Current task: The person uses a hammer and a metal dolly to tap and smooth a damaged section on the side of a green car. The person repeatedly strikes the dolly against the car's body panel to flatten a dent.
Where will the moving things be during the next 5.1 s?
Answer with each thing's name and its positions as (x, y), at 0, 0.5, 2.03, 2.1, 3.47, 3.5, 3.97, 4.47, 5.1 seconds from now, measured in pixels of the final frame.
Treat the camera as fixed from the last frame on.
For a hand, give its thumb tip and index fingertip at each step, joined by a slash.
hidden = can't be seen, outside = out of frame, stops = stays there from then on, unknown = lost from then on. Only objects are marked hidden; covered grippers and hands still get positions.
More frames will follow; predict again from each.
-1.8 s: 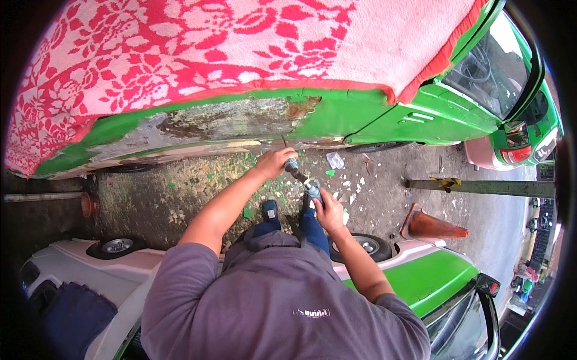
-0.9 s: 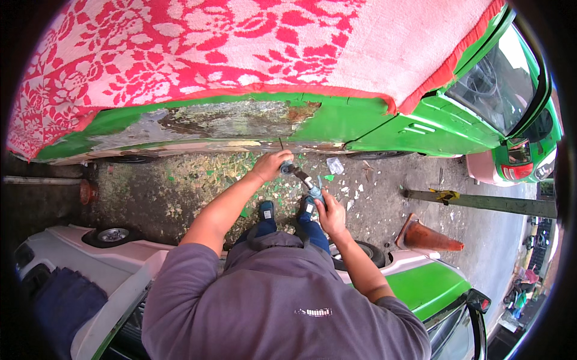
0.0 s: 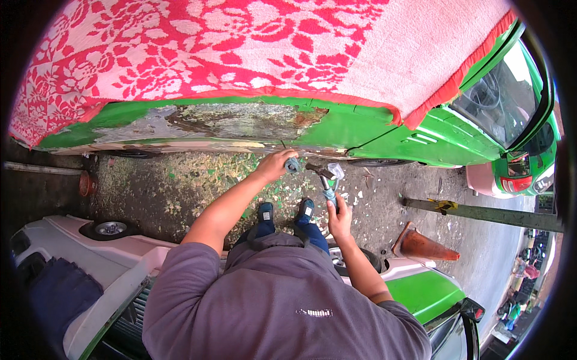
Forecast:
hammer with blue-wrapped handle: (328, 191) (326, 192) (327, 193) (327, 192) (299, 179) (299, 180) (296, 178) (294, 178) (263, 186)
metal chisel with blue-wrapped grip: (291, 164) (290, 167) (284, 175) (284, 175) (256, 167) (255, 168) (239, 167) (228, 172) (228, 164)
left hand: (287, 166)/(297, 156) (286, 169)/(296, 160) (281, 176)/(291, 166) (280, 178)/(291, 168) (252, 171)/(258, 159) (252, 171)/(258, 159) (237, 172)/(242, 156) (225, 176)/(229, 161) (220, 164)/(229, 157)
right hand: (328, 202)/(333, 193) (328, 204)/(333, 196) (329, 202)/(332, 191) (331, 204)/(334, 194) (304, 189)/(306, 177) (304, 188)/(306, 177) (302, 187)/(304, 176) (300, 188)/(302, 177) (267, 196)/(270, 182)

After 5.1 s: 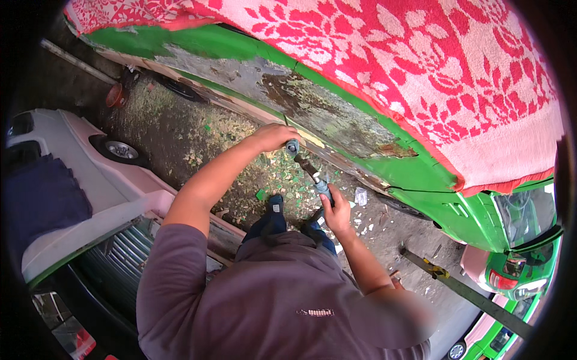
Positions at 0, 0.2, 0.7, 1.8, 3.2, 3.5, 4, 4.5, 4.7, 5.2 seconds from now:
hammer with blue-wrapped handle: (321, 184) (314, 175) (318, 191) (321, 182) (312, 177) (313, 177) (325, 183) (326, 174) stops
metal chisel with blue-wrapped grip: (292, 146) (294, 144) (297, 145) (296, 145) (296, 144) (298, 144) (298, 141) (296, 141) (297, 140) (273, 141)
left hand: (284, 142)/(297, 141) (286, 140)/(298, 141) (291, 141)/(301, 141) (287, 143)/(301, 138) (291, 143)/(302, 140) (291, 142)/(302, 140) (290, 141)/(304, 138) (290, 142)/(302, 139) (291, 141)/(302, 136) (272, 143)/(281, 134)
right hand: (321, 195)/(328, 184) (313, 187)/(322, 177) (313, 194)/(321, 186) (318, 193)/(326, 186) (310, 189)/(319, 181) (312, 189)/(320, 181) (317, 187)/(325, 180) (321, 186)/(330, 179) stops

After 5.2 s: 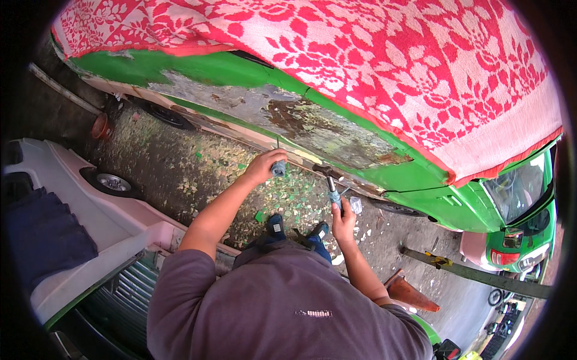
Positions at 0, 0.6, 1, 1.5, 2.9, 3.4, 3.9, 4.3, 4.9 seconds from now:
hammer with blue-wrapped handle: (334, 193) (322, 188) (322, 189) (322, 168) (401, 222) (414, 221) (416, 213) (422, 206) (453, 213)
metal chisel with blue-wrapped grip: (279, 166) (272, 162) (255, 156) (243, 156) (379, 159) (385, 152) (389, 150) (401, 155) (406, 159)
left hand: (277, 168)/(285, 158) (271, 164)/(278, 153) (258, 158)/(261, 145) (250, 155)/(249, 146) (385, 169)/(386, 154) (390, 162)/(392, 148) (394, 160)/(395, 148) (405, 167)/(402, 155) (409, 171)/(410, 160)
right hand: (333, 204)/(338, 198) (323, 199)/(330, 190) (324, 200)/(330, 191) (326, 180)/(330, 171) (398, 231)/(401, 226) (414, 231)/(416, 224) (415, 225)/(418, 217) (422, 219)/(425, 209) (446, 222)/(456, 210)

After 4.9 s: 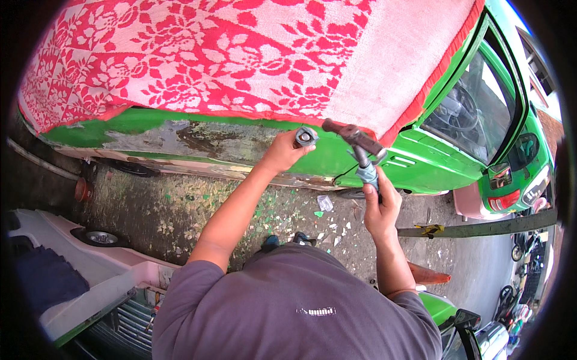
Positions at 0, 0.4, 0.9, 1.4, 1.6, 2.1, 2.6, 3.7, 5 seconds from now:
hammer with blue-wrapped handle: (366, 170) (342, 170) (373, 149) (373, 142) (372, 144) (376, 145) (365, 144) (370, 144) (374, 147)
metal chisel with blue-wrapped grip: (306, 137) (308, 145) (294, 138) (298, 141) (300, 141) (311, 143) (318, 137) (292, 141) (305, 160)
left hand: (313, 148)/(312, 136) (316, 152)/(316, 137) (305, 148)/(299, 136) (312, 149)/(306, 139) (311, 150)/(307, 139) (323, 153)/(313, 140) (328, 147)/(316, 135) (306, 148)/(298, 137) (318, 162)/(307, 150)
right hand: (361, 183)/(370, 166) (350, 187)/(357, 170) (376, 161)/(374, 145) (380, 151)/(371, 139) (378, 155)/(370, 143) (381, 159)/(378, 141) (376, 157)/(373, 138) (377, 157)/(373, 138) (380, 161)/(376, 143)

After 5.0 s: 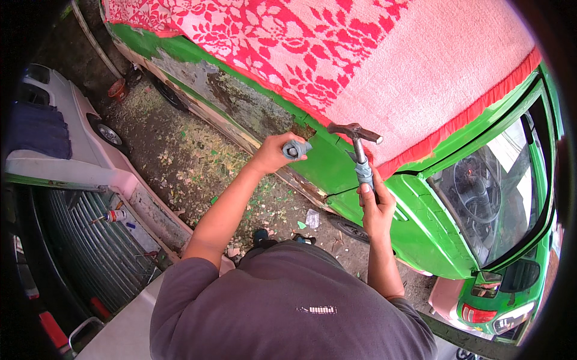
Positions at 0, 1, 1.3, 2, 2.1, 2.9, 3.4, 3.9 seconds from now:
hammer with blue-wrapped handle: (363, 169) (375, 167) (362, 169) (357, 174) (354, 182) (360, 171) (353, 168) (357, 167)
metal chisel with blue-wrapped grip: (295, 149) (297, 130) (296, 134) (301, 144) (305, 144) (295, 132) (299, 130) (308, 136)
left hand: (305, 158)/(301, 142) (304, 142)/(299, 129) (305, 145)/(299, 132) (307, 155)/(305, 141) (309, 154)/(306, 140) (303, 144)/(299, 131) (308, 142)/(301, 131) (313, 146)/(309, 134)
right hand: (361, 186)/(369, 167) (371, 184)/(381, 164) (360, 185)/(368, 165) (356, 191)/(365, 168) (352, 195)/(360, 172) (358, 186)/(366, 168) (354, 185)/(361, 167) (354, 181)/(363, 159)

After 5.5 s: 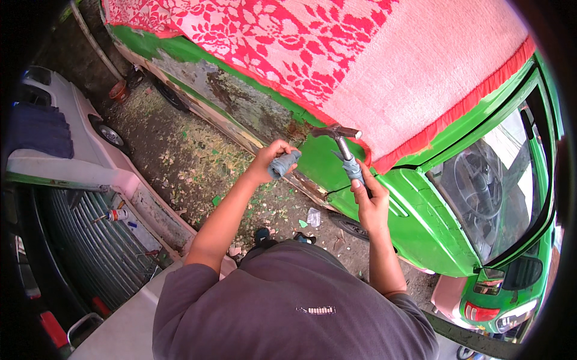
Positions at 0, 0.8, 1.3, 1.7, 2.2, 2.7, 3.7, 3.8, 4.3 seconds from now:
hammer with blue-wrapped handle: (351, 166) (341, 173) (324, 168) (358, 163) (355, 166) (349, 166) (313, 194) (329, 190) (357, 175)
metal chisel with blue-wrapped grip: (283, 164) (289, 143) (291, 141) (283, 132) (284, 124) (288, 153) (288, 155) (280, 148) (279, 120)
left hand: (295, 166)/(291, 151) (299, 152)/(301, 142) (296, 151)/(300, 141) (294, 142)/(296, 132) (297, 135)/(297, 127) (301, 160)/(303, 148) (299, 159)/(299, 150) (296, 155)/(294, 146) (293, 132)/(290, 123)
right hand: (352, 182)/(357, 163) (344, 191)/(350, 167) (333, 186)/(335, 162) (359, 180)/(366, 157) (356, 183)/(363, 161) (351, 182)/(358, 160) (324, 211)/(326, 185) (334, 207)/(340, 182) (357, 192)/(365, 172)

